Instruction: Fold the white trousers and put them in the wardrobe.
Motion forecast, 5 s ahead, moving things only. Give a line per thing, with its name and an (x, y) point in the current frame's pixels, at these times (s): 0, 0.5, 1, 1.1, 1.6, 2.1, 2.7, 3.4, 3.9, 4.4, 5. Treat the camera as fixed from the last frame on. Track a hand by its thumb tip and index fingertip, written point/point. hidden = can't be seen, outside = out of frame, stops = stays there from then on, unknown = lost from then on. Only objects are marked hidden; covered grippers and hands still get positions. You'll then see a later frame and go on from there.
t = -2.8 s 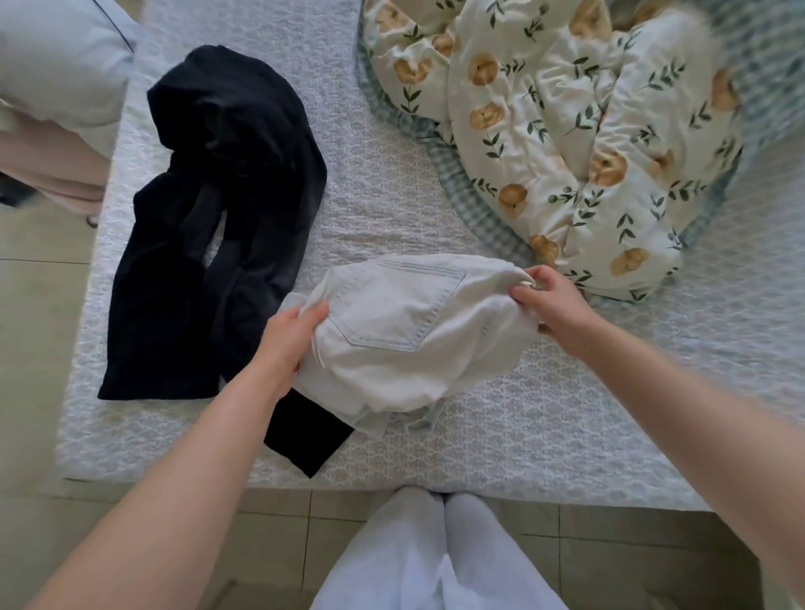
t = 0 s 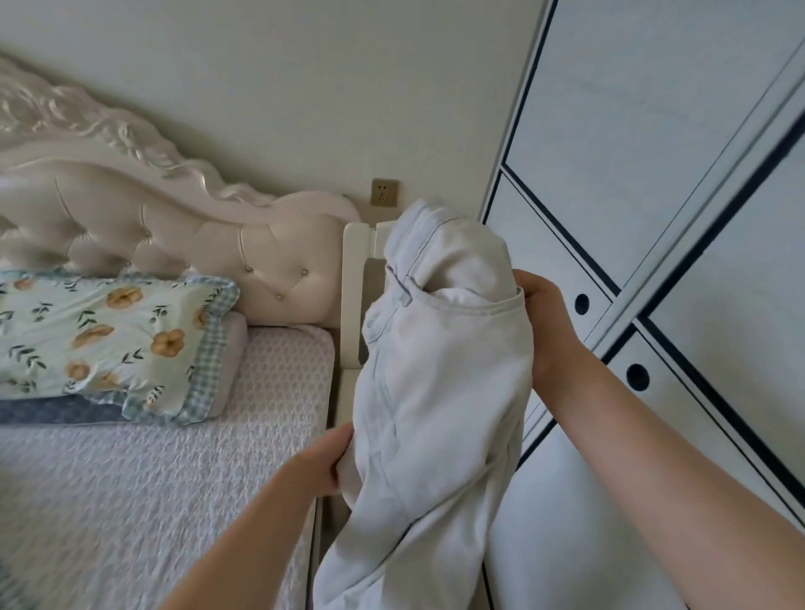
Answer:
white trousers: (434, 415) (419, 368) (420, 277) (425, 262) (430, 219) (492, 141) (552, 165) (451, 355) (321, 465) (156, 545) (108, 564)
left hand: (374, 429)/(384, 444) (285, 176)/(278, 177) outside outside outside outside outside (263, 246)/(290, 226) (76, 544)/(81, 522) outside outside
right hand: (494, 294)/(522, 306) (594, 182)/(562, 202) (652, 143)/(644, 120) (675, 109)/(662, 98) (741, 6)/(749, 4) outside outside (553, 133)/(555, 98) (330, 272)/(330, 253) (146, 381)/(144, 366) (39, 440)/(31, 438)

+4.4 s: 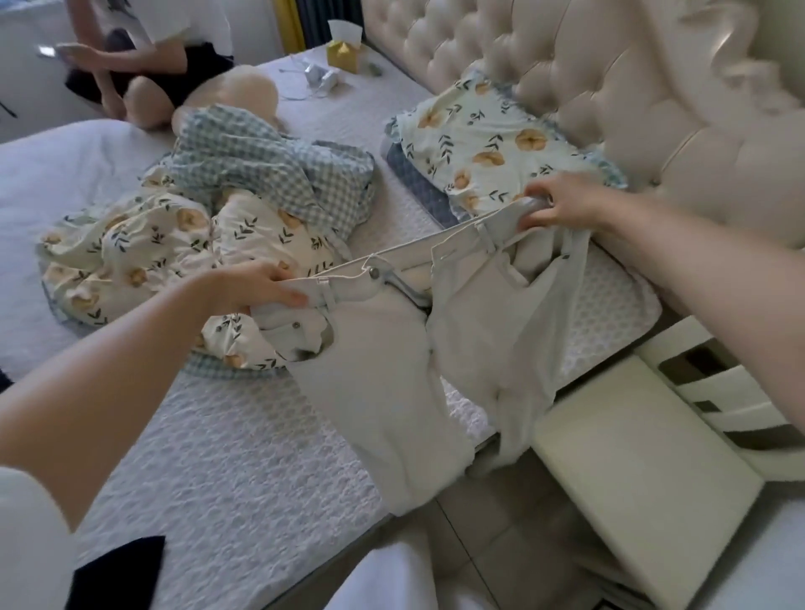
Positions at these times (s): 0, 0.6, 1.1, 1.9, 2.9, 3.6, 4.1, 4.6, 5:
white trousers: (428, 352) (395, 327) (353, 282) (349, 304) (321, 315) (311, 308) (316, 318) (332, 334) (337, 342)
left hand: (312, 303)/(311, 300) (283, 275)/(280, 283) (235, 197)/(231, 207) (329, 244)/(329, 230) (252, 256)/(255, 251) (236, 232)/(234, 233) (240, 236)/(232, 242) (274, 281)/(259, 278) (352, 329)/(327, 336)
right hand: (516, 228)/(524, 213) (419, 211)/(417, 205) (365, 146)/(362, 136) (383, 204)/(389, 215) (279, 245)/(273, 244) (288, 215)/(291, 210) (298, 214)/(307, 194) (364, 313)/(368, 314) (368, 367)/(358, 349)

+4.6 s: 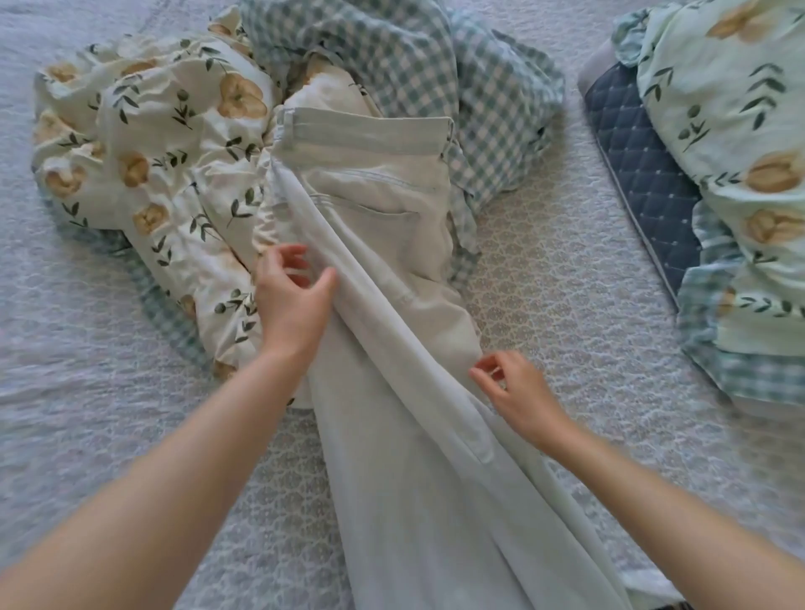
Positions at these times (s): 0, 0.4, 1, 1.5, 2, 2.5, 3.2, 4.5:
white trousers: (402, 384) (407, 402) (410, 424) (392, 424) (396, 419) (404, 424) (417, 432) (418, 451)
left hand: (333, 267)/(308, 250) (445, 412)/(394, 396) (352, 435)/(362, 425) (305, 420)/(323, 424) (310, 404)/(326, 426) (334, 427)/(333, 438) (396, 579)/(411, 566) outside
right hand: (470, 370)/(476, 369) (448, 497)/(440, 446) (461, 411)/(461, 425) (433, 415)/(435, 419) (478, 394)/(474, 403) (497, 399)/(488, 413) (529, 573)/(519, 584) outside

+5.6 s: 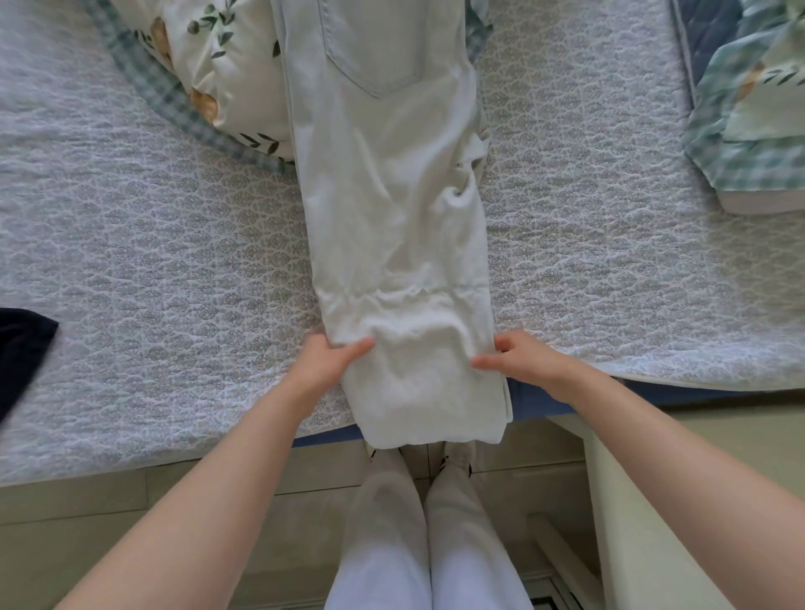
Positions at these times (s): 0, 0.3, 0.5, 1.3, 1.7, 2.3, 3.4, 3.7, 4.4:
white trousers: (396, 233) (401, 246) (401, 251) (411, 274) (414, 283) (422, 306) (437, 353) (434, 348) (432, 336)
left hand: (374, 338)/(368, 329) (372, 378)/(366, 368) (372, 398)/(366, 384) (397, 507)/(398, 487) (404, 591)/(409, 565) outside/(367, 545) outside outside outside
right hand: (470, 360)/(469, 361) (497, 371)/(489, 370) (506, 382)/(509, 366) (512, 489)/(496, 455) (537, 530)/(527, 513) (567, 602)/(548, 575) outside/(563, 602) outside outside/(567, 586)

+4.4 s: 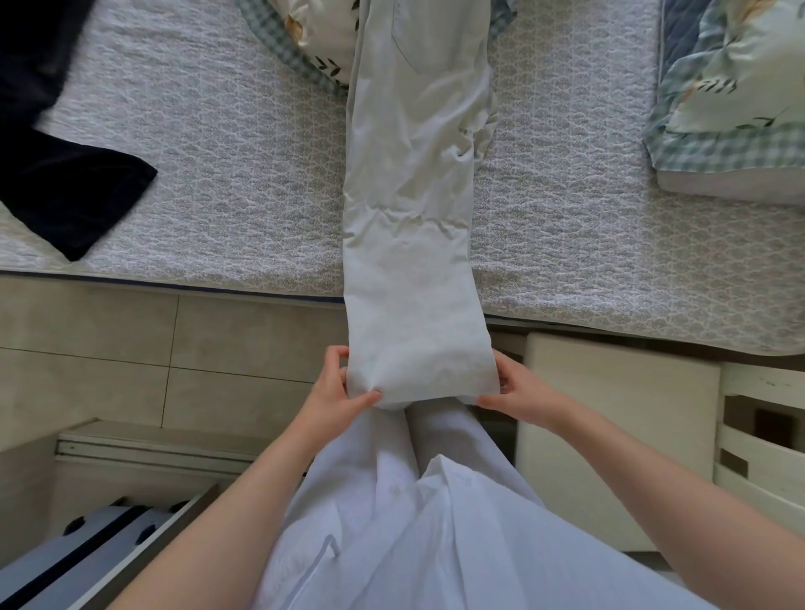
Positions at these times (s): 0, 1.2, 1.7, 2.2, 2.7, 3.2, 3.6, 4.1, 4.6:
white trousers: (411, 189) (419, 136) (415, 146) (417, 132) (418, 136) (417, 141) (415, 135) (412, 139) (413, 122)
left hand: (379, 395)/(357, 360) (373, 258)/(363, 259) (360, 277)/(360, 275) (388, 192)/(385, 185) (382, 255)/(364, 252) (363, 256)/(357, 252) (371, 256)/(372, 256) (361, 255)/(357, 254) (429, 154)/(426, 137)
right hand: (476, 402)/(461, 359) (461, 228)/(470, 241) (476, 209)/(474, 215) (488, 181)/(485, 185) (482, 171)/(482, 188) (489, 169)/(495, 181) (465, 150)/(457, 154) (442, 156)/(447, 158) (453, 177)/(455, 199)

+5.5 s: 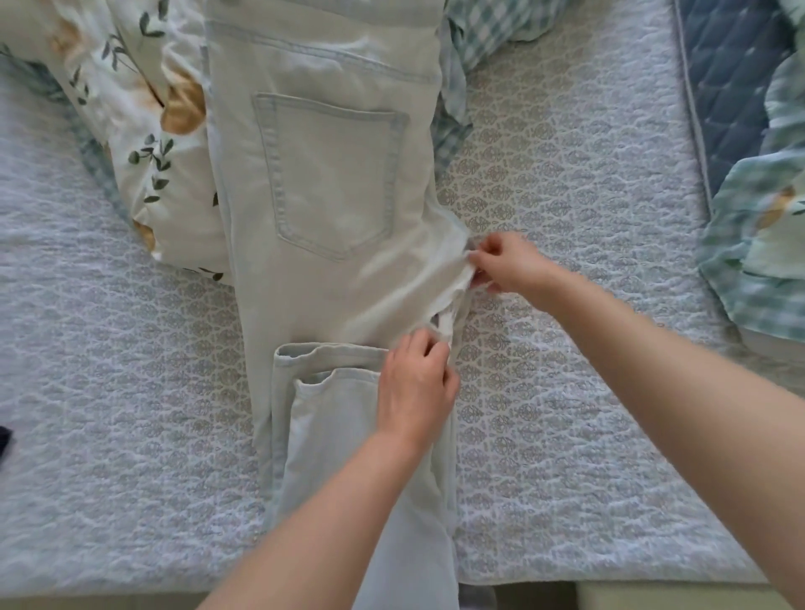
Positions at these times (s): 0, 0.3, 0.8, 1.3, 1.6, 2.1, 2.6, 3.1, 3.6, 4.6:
white trousers: (352, 296) (350, 298) (349, 298) (347, 295) (346, 303) (348, 293) (351, 296) (350, 295) (350, 295) (371, 324)
left hand: (439, 371)/(438, 372) (465, 385)/(460, 382) (466, 353)/(444, 314) (428, 373)/(407, 380) (362, 387)/(374, 366) (380, 324)/(400, 304) (305, 362)/(327, 334) (247, 428)/(321, 405) (282, 448)/(331, 430) (323, 452)/(350, 440)
right hand: (472, 255)/(470, 266) (494, 253)/(489, 258) (453, 253)/(454, 260) (430, 287)/(387, 269) (410, 331)/(387, 284) (391, 310)/(378, 285) (469, 330)/(389, 297) (487, 354)/(406, 338) (457, 412)/(414, 399) (471, 393)/(440, 385)

